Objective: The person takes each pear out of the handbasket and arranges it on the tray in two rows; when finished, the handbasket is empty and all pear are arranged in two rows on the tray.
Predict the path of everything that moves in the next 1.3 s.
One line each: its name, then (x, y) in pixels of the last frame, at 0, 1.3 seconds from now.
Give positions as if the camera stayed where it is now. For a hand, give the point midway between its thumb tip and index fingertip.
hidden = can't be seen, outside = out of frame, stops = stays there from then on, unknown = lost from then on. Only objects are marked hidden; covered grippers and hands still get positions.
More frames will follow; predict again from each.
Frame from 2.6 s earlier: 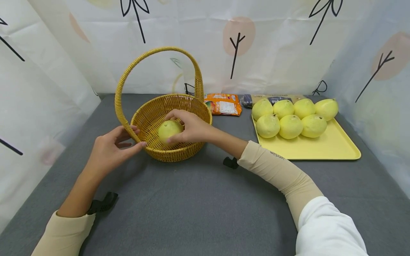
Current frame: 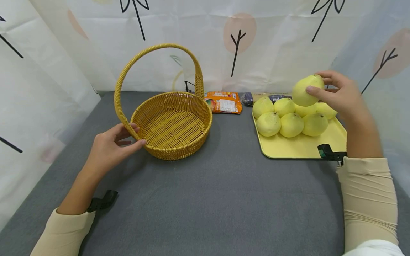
yellow-green pear: (307, 91) (341, 119)
right hand: (311, 81) (343, 110)

